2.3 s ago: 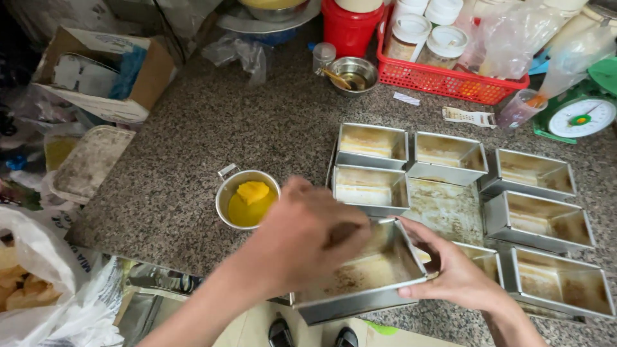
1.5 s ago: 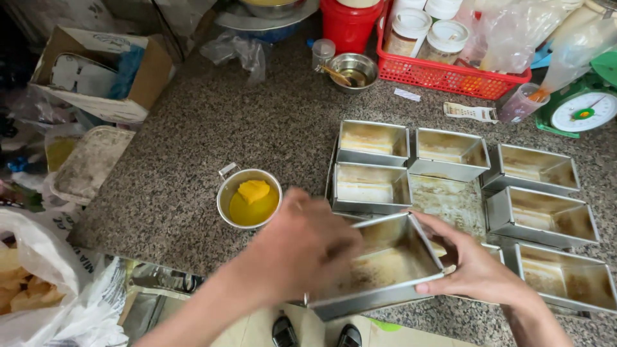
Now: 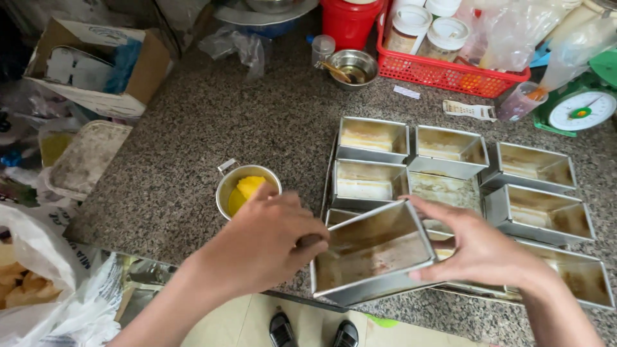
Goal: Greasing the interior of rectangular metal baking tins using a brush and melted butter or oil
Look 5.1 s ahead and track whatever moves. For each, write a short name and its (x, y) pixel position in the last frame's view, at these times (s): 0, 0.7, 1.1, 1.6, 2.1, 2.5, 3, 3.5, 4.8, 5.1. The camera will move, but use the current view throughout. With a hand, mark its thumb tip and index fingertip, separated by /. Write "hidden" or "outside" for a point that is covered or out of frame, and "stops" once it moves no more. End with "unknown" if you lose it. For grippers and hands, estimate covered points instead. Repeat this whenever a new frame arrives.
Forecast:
wooden-handled pastry brush: (313, 242) (325, 234) (361, 266) (350, 235) (368, 248) (339, 245) (323, 252) (372, 245) (372, 277) (367, 270)
rectangular metal baking tin: (372, 254) (377, 260) (358, 278) (365, 273) (363, 280) (368, 292) (368, 291) (361, 289) (355, 279) (357, 279)
left hand: (325, 249)/(327, 243) (354, 239)/(344, 255) (382, 270)/(363, 288) (380, 229)/(362, 250) (396, 250)/(384, 267) (371, 257)/(372, 258) (342, 266)/(312, 282) (395, 259)/(390, 265) (393, 279)/(379, 286) (393, 274)/(385, 281)
right hand: (413, 278)/(406, 198) (422, 277)/(412, 202) (403, 288)/(388, 214) (410, 283)/(403, 217) (412, 295)/(397, 219) (423, 310)/(400, 227) (422, 302)/(393, 223) (419, 298)/(388, 218) (406, 291)/(392, 219) (408, 293)/(393, 219)

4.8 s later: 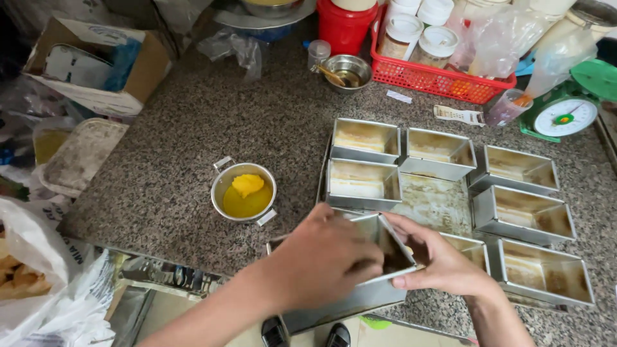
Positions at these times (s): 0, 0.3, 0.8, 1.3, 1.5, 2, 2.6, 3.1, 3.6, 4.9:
wooden-handled pastry brush: (361, 266) (356, 260) (332, 250) (314, 229) (331, 254) (314, 276) (320, 272) (342, 240) (404, 196) (280, 214)
rectangular metal baking tin: (345, 274) (347, 274) (358, 268) (358, 262) (358, 266) (369, 265) (358, 268) (409, 265) (452, 193) (452, 208)
rectangular metal baking tin: (439, 153) (439, 153) (439, 153) (439, 153) (439, 153) (439, 153) (439, 153) (439, 153) (439, 153) (457, 127)
left hand: (380, 267)/(367, 275) (380, 263)/(373, 270) (366, 238)/(343, 262) (342, 221)/(335, 232) (352, 257)/(340, 270) (333, 276)/(318, 290) (328, 277)/(311, 291) (366, 242)/(364, 258) (408, 197)/(408, 191) (272, 211)/(272, 215)
right hand: (394, 284)/(382, 216) (396, 286)/(383, 216) (403, 281)/(393, 214) (406, 277)/(397, 211) (406, 286)/(394, 210) (416, 284)/(405, 212) (400, 297)/(394, 212) (451, 299)/(444, 212) (476, 229)/(482, 170) (474, 157)/(489, 106)

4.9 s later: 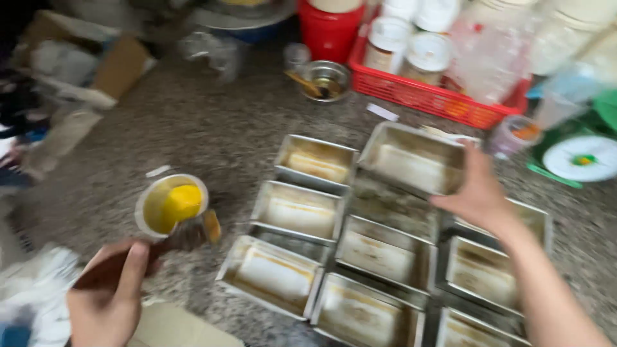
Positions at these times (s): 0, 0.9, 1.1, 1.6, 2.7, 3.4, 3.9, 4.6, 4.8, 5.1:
wooden-handled pastry brush: (154, 249) (142, 190) (118, 188) (140, 208) (245, 181) (246, 209) (247, 219) (254, 204) (220, 197) (220, 195)
rectangular metal baking tin: (415, 162) (273, 197) (264, 192) (245, 200) (286, 197) (287, 203) (285, 208) (282, 202) (287, 203) (288, 200)
left hand: (139, 246)/(144, 249) (144, 184)/(154, 181) (116, 196)/(126, 187) (142, 213)/(157, 201) (252, 203)/(256, 203) (250, 204)/(256, 208) (245, 214)/(247, 233) (252, 230)/(256, 233) (228, 195)/(233, 193) (223, 187)/(233, 195)
right hand: (433, 200)/(460, 141) (279, 226)/(334, 186) (266, 226)/(322, 192) (247, 252)/(301, 196) (283, 252)/(345, 209) (288, 261)/(351, 212) (288, 265)/(349, 214) (287, 259)/(345, 212) (290, 262)/(355, 215) (288, 259)/(353, 215)

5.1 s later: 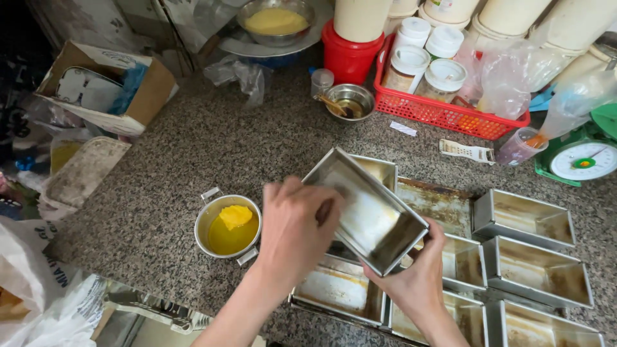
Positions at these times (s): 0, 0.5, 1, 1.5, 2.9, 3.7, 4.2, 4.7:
wooden-handled pastry brush: (326, 207) (379, 234) (359, 227) (327, 210) (358, 208) (379, 223) (383, 216) (464, 240)
rectangular metal baking tin: (362, 210) (366, 206) (365, 215) (374, 233) (379, 225) (385, 216) (381, 210) (422, 162)
left hand: (329, 200)/(338, 206) (388, 232)/(376, 249) (356, 219)/(366, 225) (342, 201)/(339, 201) (365, 201)/(362, 215) (377, 221)/(375, 222) (388, 215)/(381, 217) (463, 277)/(484, 242)
right hand: (364, 266)/(427, 219) (366, 267)/(430, 218) (367, 268)/(431, 219) (380, 287)/(429, 206) (399, 282)/(437, 201) (419, 278)/(432, 203) (402, 270)/(433, 196) (454, 208)/(479, 206)

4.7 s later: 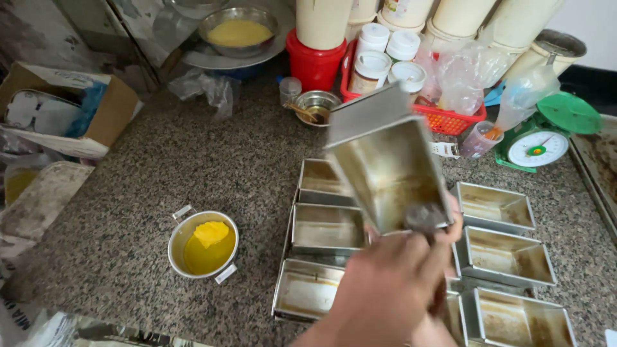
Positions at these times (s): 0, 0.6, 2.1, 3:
wooden-handled pastry brush: (428, 236) (424, 213) (408, 229) (205, 240)
rectangular metal baking tin: (388, 164) (395, 155) (385, 171) (330, 195)
left hand: (430, 272)/(446, 236) (436, 239)/(458, 216) (408, 258)/(404, 243) (216, 235)/(210, 241)
right hand: (420, 205)/(442, 201) (416, 199)/(445, 195) (406, 205)/(450, 214) (339, 238)/(380, 190)

